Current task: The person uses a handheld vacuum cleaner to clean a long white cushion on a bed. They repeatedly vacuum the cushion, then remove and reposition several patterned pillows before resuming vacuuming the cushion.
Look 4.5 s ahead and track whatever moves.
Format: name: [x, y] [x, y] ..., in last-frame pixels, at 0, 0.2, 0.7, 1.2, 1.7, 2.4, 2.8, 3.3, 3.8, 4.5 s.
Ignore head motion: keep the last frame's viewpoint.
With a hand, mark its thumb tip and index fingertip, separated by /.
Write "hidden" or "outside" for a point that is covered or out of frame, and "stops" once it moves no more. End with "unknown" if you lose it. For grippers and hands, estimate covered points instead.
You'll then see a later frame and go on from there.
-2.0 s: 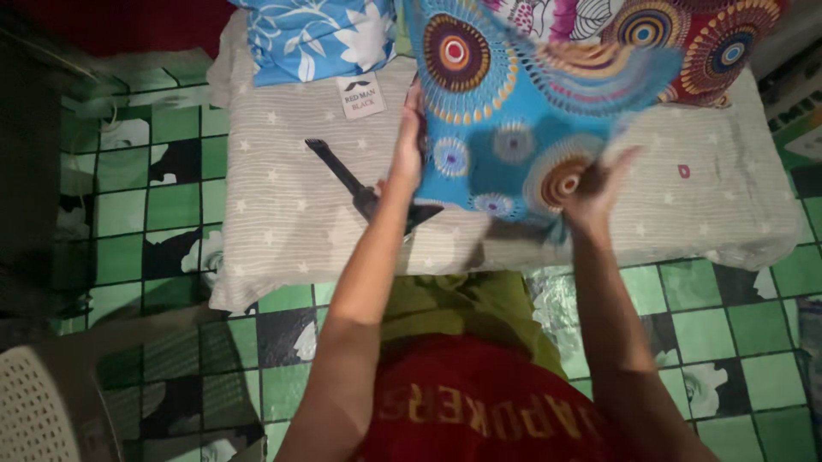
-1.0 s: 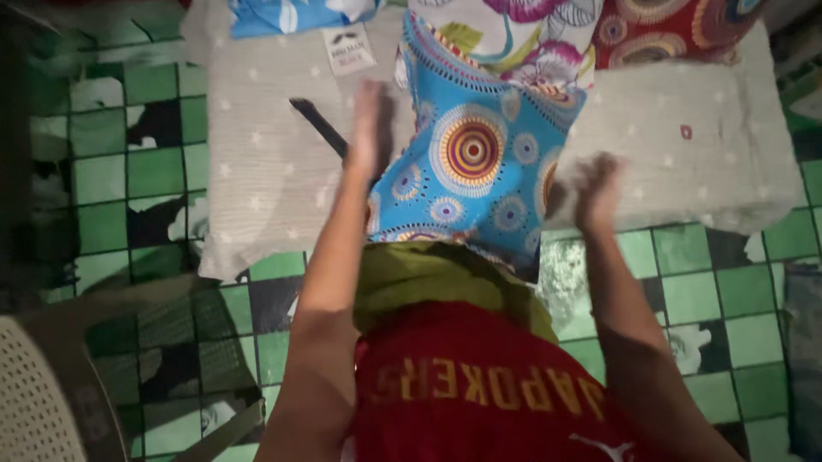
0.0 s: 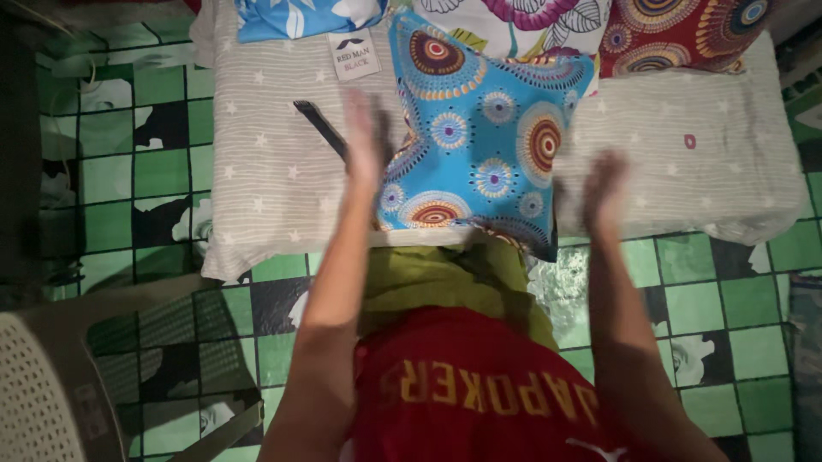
blue pillow with circle pattern: [478, 144] [482, 141] [485, 141] [493, 145] [487, 151] [514, 110] [501, 114] [504, 111] [515, 101] [497, 94]
left hand: [383, 121]/[372, 98] [407, 118]/[403, 103] [381, 93]/[391, 85] [410, 112]/[430, 116] [378, 101]/[395, 98] [429, 91]/[422, 80] [373, 67]/[370, 46] [443, 75]/[430, 53] [487, 89]/[453, 36] [442, 77]/[432, 58]
right hand: [609, 167]/[602, 149] [598, 156]/[571, 136] [606, 130]/[608, 115] [447, 188]/[467, 133] [552, 136]/[555, 107] [604, 115]/[568, 120] [683, 99]/[656, 89] [624, 98]/[607, 92] [529, 122]/[570, 75] [576, 126]/[575, 108]

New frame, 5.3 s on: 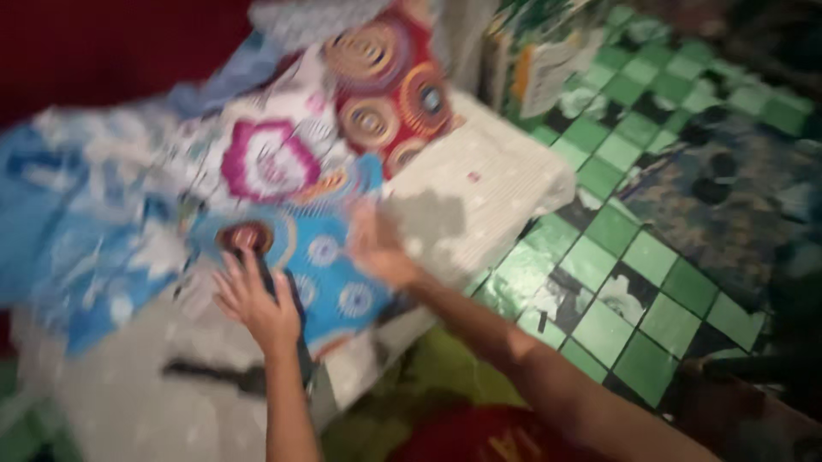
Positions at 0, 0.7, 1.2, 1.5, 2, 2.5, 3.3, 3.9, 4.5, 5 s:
blue pillow with circle pattern: [315, 263] [325, 271] [249, 273] [46, 295] [57, 317] [120, 337] stops
black handheld vacuum cleaner: [252, 381] [252, 381] [252, 381] [252, 381] [201, 413] [258, 435] outside [349, 344] [330, 337] [412, 272]
left hand: [290, 272]/[257, 251] [252, 287]/[239, 280] [207, 328]/[170, 329] outside [116, 339]/[25, 365] [131, 410]/[75, 414] outside outside [228, 456]/[188, 458] [273, 402]/[236, 403]
right hand: [349, 250]/[351, 218] [391, 218]/[389, 210] [314, 280]/[320, 277] [135, 282]/[150, 246] [254, 397]/[224, 366] [338, 417]/[284, 390] outside [377, 333]/[379, 334] [363, 328]/[364, 333] [435, 285]/[438, 285]

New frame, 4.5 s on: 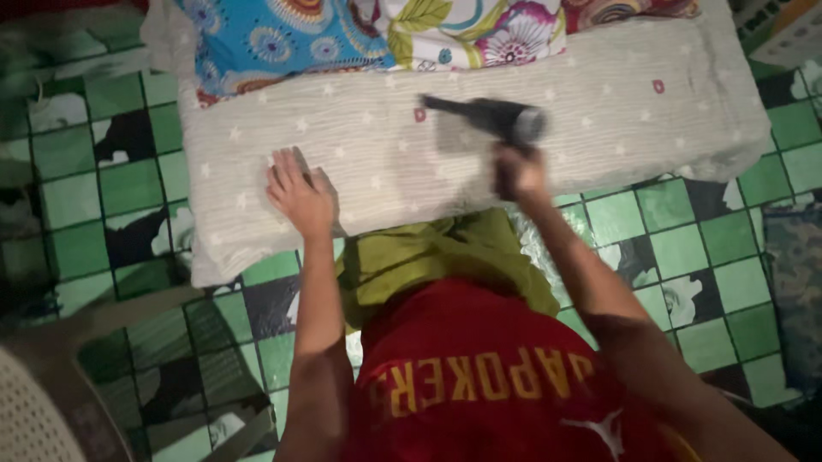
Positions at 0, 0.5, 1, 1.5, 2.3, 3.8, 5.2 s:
black handheld vacuum cleaner: [501, 121] [601, 120] [694, 126] [620, 97] [652, 154] [519, 117] [401, 110]
left hand: [315, 172]/[286, 150] [366, 158]/[337, 137] [444, 143]/[426, 111] [443, 143]/[424, 111] [447, 144]/[430, 112] [331, 175]/[299, 152] [218, 218]/[191, 208]
right hand: [497, 147]/[491, 152] [585, 156]/[586, 159] [673, 156]/[678, 163] [619, 134]/[625, 146] [651, 184]/[657, 195] [519, 154]/[532, 163] [433, 133]/[441, 125]

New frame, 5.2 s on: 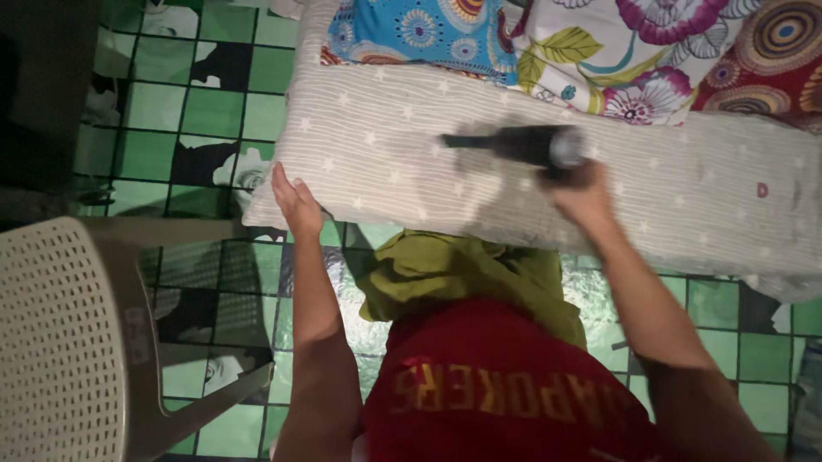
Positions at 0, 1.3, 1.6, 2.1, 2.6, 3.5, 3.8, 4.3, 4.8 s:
black handheld vacuum cleaner: [533, 145] [484, 137] [404, 121] [663, 174] [515, 203] [573, 165] [702, 196] [614, 227] outside
left hand: [298, 180]/[278, 163] [296, 180]/[275, 163] [293, 180]/[271, 163] [297, 182]/[276, 165] [297, 179]/[275, 162] [427, 158]/[413, 128] unknown
right hand: [538, 172]/[547, 167] [482, 169]/[494, 171] [408, 151]/[422, 140] [640, 196]/[649, 207] [518, 231]/[530, 226] [568, 192]/[579, 188] [682, 220]/[690, 231] [617, 257]/[627, 260] [811, 304]/[821, 315]

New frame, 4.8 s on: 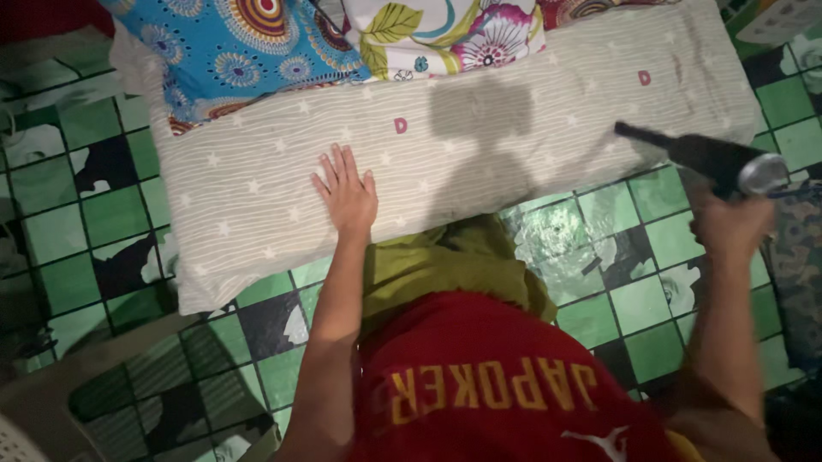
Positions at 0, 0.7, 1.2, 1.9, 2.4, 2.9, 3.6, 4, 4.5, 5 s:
black handheld vacuum cleaner: [719, 162] [797, 124] [723, 99] [759, 119] [523, 144] [612, 119] [499, 139] [445, 137] [384, 137] [316, 151]
left hand: [369, 173]/[343, 147] [372, 172]/[347, 144] [370, 173]/[346, 146] [370, 173]/[346, 147] [365, 180]/[340, 153] [352, 197]/[326, 172] [278, 219]/[241, 205] [248, 233]/[207, 226] [212, 248]/[165, 257] [218, 247]/[169, 255]
right hand: [697, 183]/[709, 189] [763, 143]/[779, 149] [702, 121]/[714, 123] [740, 142]/[765, 146] [522, 172]/[532, 168] [598, 148]/[610, 158] [499, 168]/[508, 171] [443, 172]/[462, 172] [391, 164]/[408, 172] [326, 182]/[331, 164]

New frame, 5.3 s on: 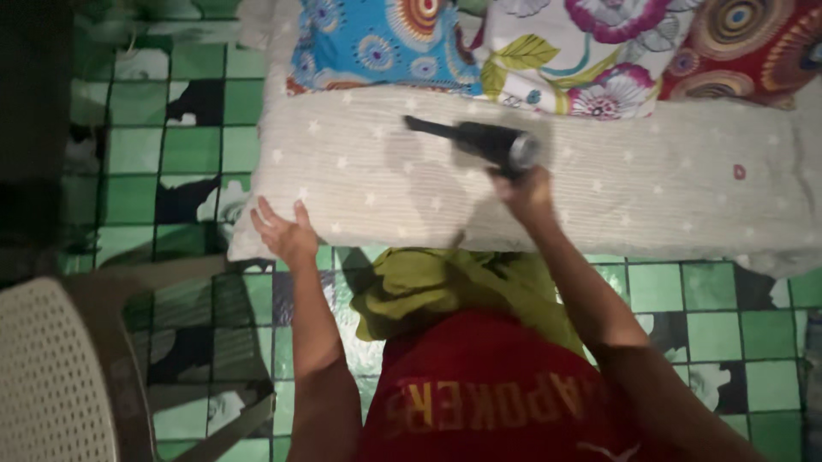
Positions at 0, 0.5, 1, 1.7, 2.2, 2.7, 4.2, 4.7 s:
black handheld vacuum cleaner: [495, 144] [485, 176] [648, 197] [672, 211] [657, 203] [746, 254] outside outside
left hand: [301, 204]/[257, 198] [298, 200]/[255, 194] [299, 204]/[257, 199] [478, 163]/[461, 130] [483, 170]/[470, 136] [483, 167]/[470, 132] [539, 185]/[536, 148] [538, 185]/[535, 148]
right hand: [489, 167]/[500, 159] [486, 207]/[495, 208] [634, 220]/[640, 236] [660, 233]/[667, 244] [644, 231]/[646, 229] [726, 274]/[720, 291] outside [808, 220]/[809, 232]

